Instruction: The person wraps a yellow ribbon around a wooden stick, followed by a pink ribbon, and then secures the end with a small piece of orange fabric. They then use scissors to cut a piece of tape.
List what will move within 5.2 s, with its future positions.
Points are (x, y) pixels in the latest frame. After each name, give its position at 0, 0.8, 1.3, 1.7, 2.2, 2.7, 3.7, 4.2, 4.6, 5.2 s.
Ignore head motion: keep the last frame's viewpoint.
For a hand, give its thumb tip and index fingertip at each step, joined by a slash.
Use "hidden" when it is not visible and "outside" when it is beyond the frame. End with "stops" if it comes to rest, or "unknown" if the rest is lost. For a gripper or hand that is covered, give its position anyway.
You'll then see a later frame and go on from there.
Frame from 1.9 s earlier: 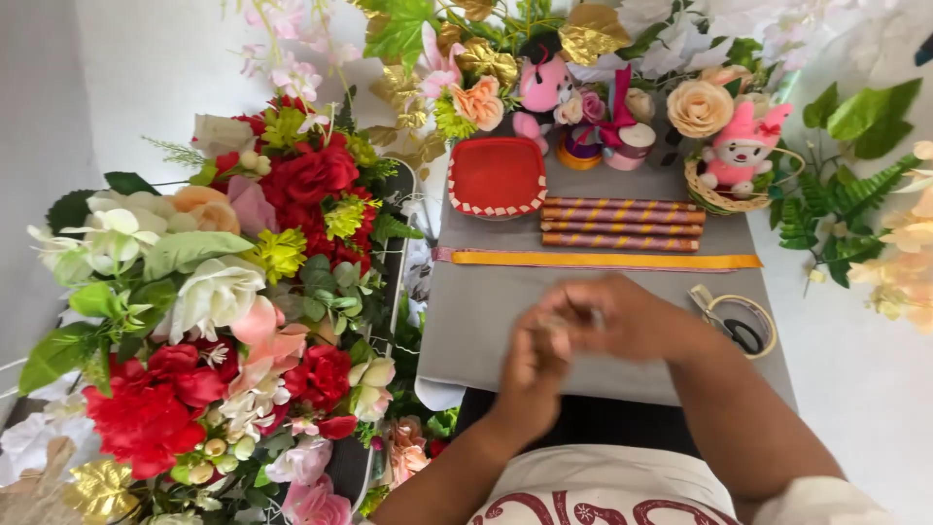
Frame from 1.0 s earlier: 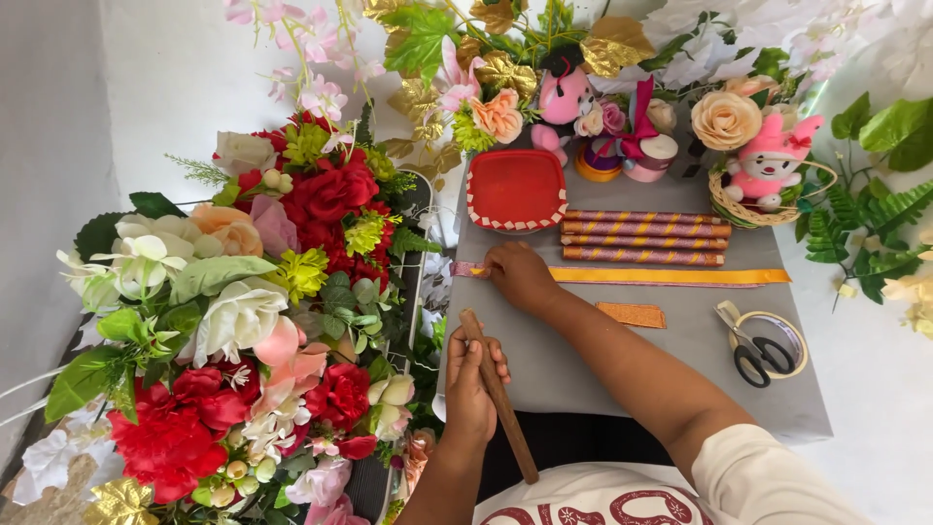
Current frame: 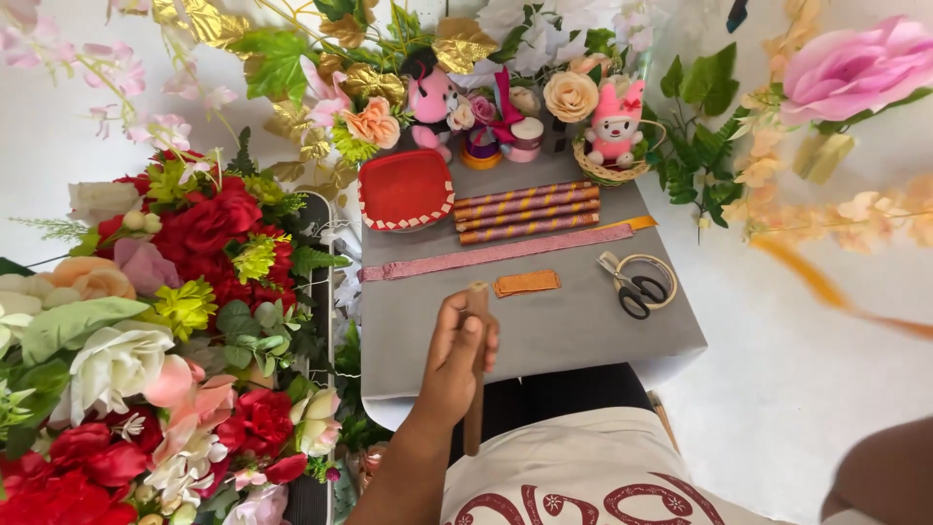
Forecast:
wooden stick: (475, 370) (488, 398) (484, 399) (438, 393) (430, 387) (425, 385) hidden hidden (485, 386) (495, 374)
yellow ribbon: (831, 296) (566, 387) (577, 389) (537, 356) (539, 364) (531, 358) (559, 369) (559, 369) (498, 314) (498, 313)
small piece of masking tape: hidden hidden hidden hidden hidden (445, 194) (486, 315) (492, 308) (496, 302) (491, 293)
left hand: (472, 320)/(485, 301) (504, 340)/(521, 334) (504, 332)/(517, 350) (437, 314)/(458, 335) (440, 324)/(459, 331) (433, 323)/(455, 324) (483, 321)/(491, 344) (512, 336)/(508, 349) (502, 326)/(488, 316) (494, 324)/(501, 315)
right hand: (893, 332)/(898, 313) (517, 346)/(513, 319) (517, 342)/(508, 312) (509, 301)/(497, 287) (455, 177)/(441, 181) (449, 191)/(443, 197) (491, 316)/(493, 317) (497, 320)/(491, 314) (500, 317)/(496, 287) (505, 319)/(512, 319)

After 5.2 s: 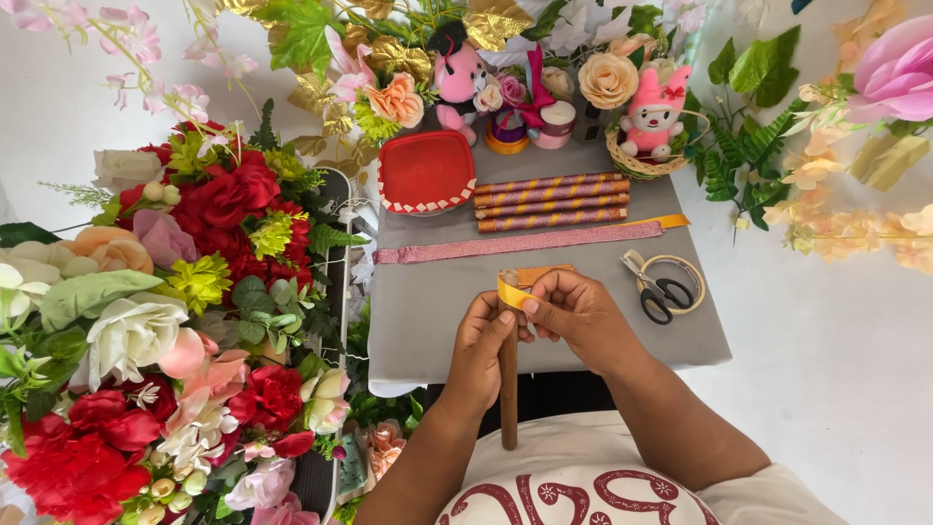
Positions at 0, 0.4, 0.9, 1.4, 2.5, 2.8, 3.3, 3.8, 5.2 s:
wooden stick: (507, 360) (513, 363) (512, 358) (504, 357) (502, 364) (506, 360) (508, 358) (513, 357) (522, 315)
yellow ribbon: (515, 298) (514, 302) (516, 301) (500, 311) (498, 325) (502, 319) (500, 313) (507, 310) (527, 278)
small piece of masking tape: (509, 277) (511, 279) (503, 278) (494, 276) (482, 293) (491, 289) (497, 284) (502, 285) hidden
left hand: (510, 309)/(518, 300) (508, 313)/(521, 311) (512, 310)/(515, 307) (489, 311)/(502, 309) (474, 316)/(502, 320) (481, 314)/(501, 317) (485, 303)/(506, 318) (491, 310)/(521, 324) (537, 330)/(511, 309)
right hand: (522, 305)/(529, 306) (511, 308)/(518, 311) (525, 309)/(531, 314) (501, 316)/(507, 326) (499, 325)/(504, 340) (506, 319)/(513, 336) (508, 313)/(511, 322) (509, 316)/(501, 311) (528, 294)/(525, 283)

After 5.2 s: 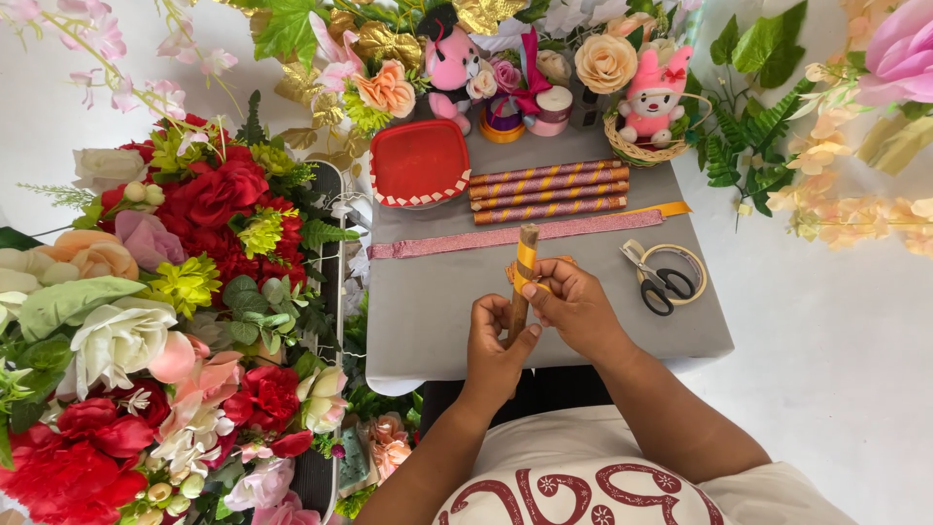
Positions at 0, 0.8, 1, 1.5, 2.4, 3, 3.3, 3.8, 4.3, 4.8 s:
wooden stick: (519, 309) (515, 315) (513, 317) (514, 317) (530, 282) (533, 280) (528, 280) (527, 282) (533, 265) (530, 265)
yellow ribbon: (523, 271) (516, 273) (515, 275) (514, 268) (536, 244) (542, 248) (534, 245) (530, 249) (537, 240) (535, 241)
small piece of masking tape: hidden (526, 229) (520, 228) (511, 228) hidden hidden hidden (535, 185) (547, 168) hidden
left hand: (534, 324)/(508, 303) (513, 318)/(517, 313) (508, 317)/(522, 310) (500, 316)/(523, 301) (518, 321)/(529, 320) (535, 329)/(519, 309) (529, 325)/(522, 317) (515, 322)/(535, 313) (530, 324)/(524, 318) (514, 324)/(532, 321)
right hand: (525, 288)/(522, 276) (524, 292)/(517, 280) (522, 294)/(512, 281) (517, 296)/(505, 288) (537, 277)/(530, 265) (537, 280)/(533, 271) (534, 280)/(531, 271) (530, 285)/(524, 276) (537, 277)/(534, 264) (535, 284)/(525, 274)

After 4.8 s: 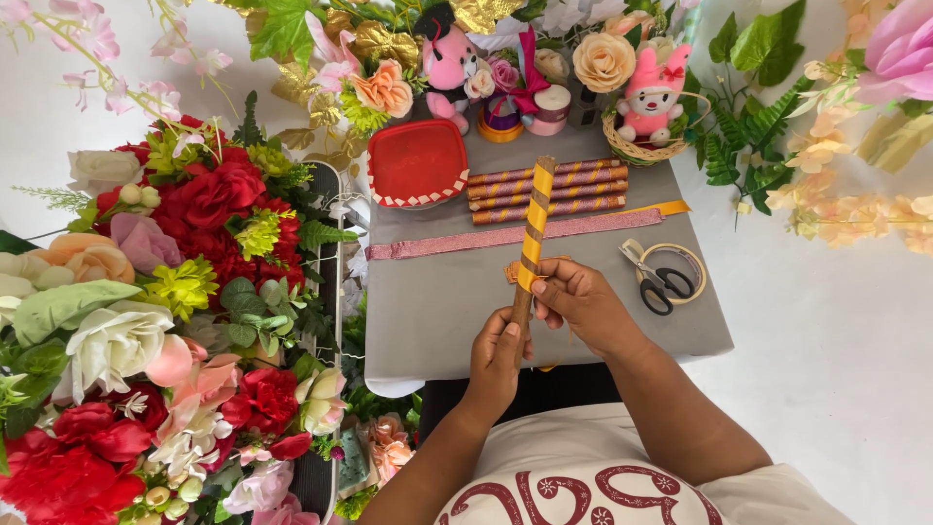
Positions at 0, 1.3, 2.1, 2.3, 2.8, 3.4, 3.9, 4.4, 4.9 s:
wooden stick: (529, 264) (537, 253) (526, 260) (519, 258) (518, 269) (534, 233) (535, 231) (526, 227) (526, 224)
yellow ribbon: (534, 241) (540, 225) (529, 246) (522, 240) (518, 251) (537, 215) (535, 217) (525, 214) (527, 217)
small piece of masking tape: hidden hidden hidden hidden (527, 165) (545, 136) hidden hidden hidden
left hand: (513, 324)/(531, 320) (538, 328)/(542, 317) (517, 337)/(507, 284) (514, 334)/(501, 282) (520, 336)/(510, 300) (525, 321)/(519, 307) (545, 329)/(530, 294) (528, 327)/(534, 298) (535, 328)/(519, 311)
right hand: (534, 283)/(524, 273) (539, 279)/(530, 268) (527, 303)/(513, 290) (528, 302)/(512, 286) (526, 305)/(509, 289) (532, 279)/(522, 269) (533, 280)/(527, 269) (529, 284)/(512, 277) (527, 290)/(520, 280)

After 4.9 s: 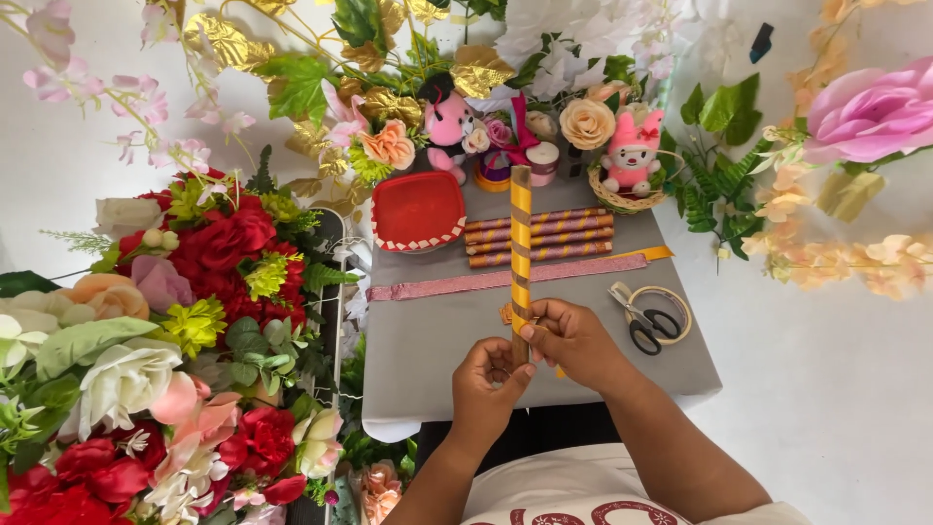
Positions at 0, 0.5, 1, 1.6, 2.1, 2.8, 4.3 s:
wooden stick: (520, 268) (512, 265) (497, 267) (486, 271) (466, 279) (465, 280) (417, 306)
yellow ribbon: (520, 262) (512, 265) (497, 267) (486, 271) (466, 279) (465, 280) (417, 306)
small piece of masking tape: hidden (508, 174) (474, 179) hidden hidden hidden hidden
left hand: (530, 368)/(514, 351) (522, 363)/(530, 371) (527, 366)/(522, 350) (529, 369)/(522, 344) (518, 365)/(516, 342) (514, 357)/(495, 318) (494, 359)/(462, 302)
right hand: (522, 330)/(515, 321) (523, 334)/(510, 326) (521, 336)/(511, 324) (513, 346)/(511, 337) (512, 349)/(508, 350) (515, 354)/(510, 347) (502, 343)/(500, 342)

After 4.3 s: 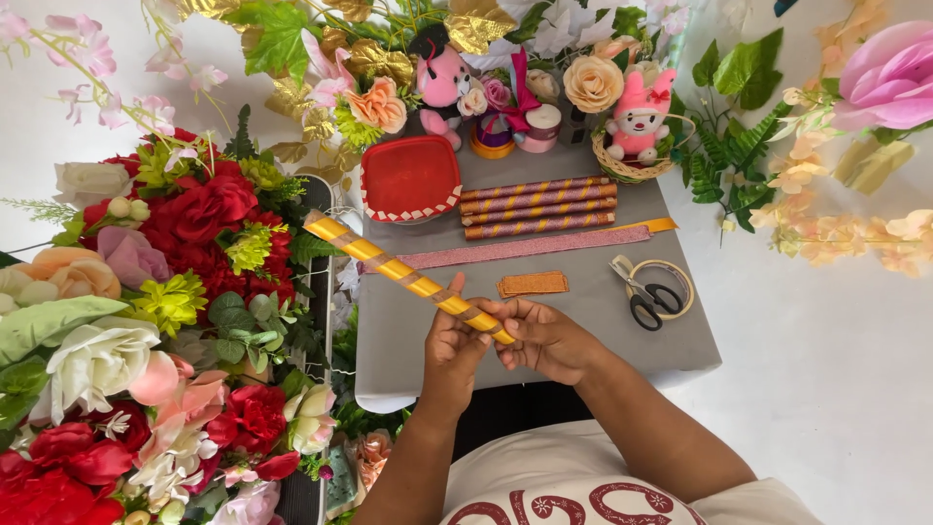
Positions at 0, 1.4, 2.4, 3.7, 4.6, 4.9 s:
wooden stick: (411, 280) (348, 288) (400, 283) (435, 355) (435, 365) (433, 363)
yellow ribbon: (411, 280) (348, 288) (400, 283) (435, 355) (435, 365) (433, 363)
small piece of masking tape: hidden (473, 293) (500, 353) hidden hidden hidden
left hand: (492, 336)/(459, 276) (455, 305)/(405, 263) (489, 352)/(461, 282) (423, 308)/(425, 296) (417, 310)/(420, 303) (412, 305)/(421, 299)
right hand: (500, 319)/(498, 317) (478, 291)/(477, 287) (502, 327)/(499, 340) (412, 260)/(412, 259) (411, 260)/(413, 260) (412, 245)/(412, 246)

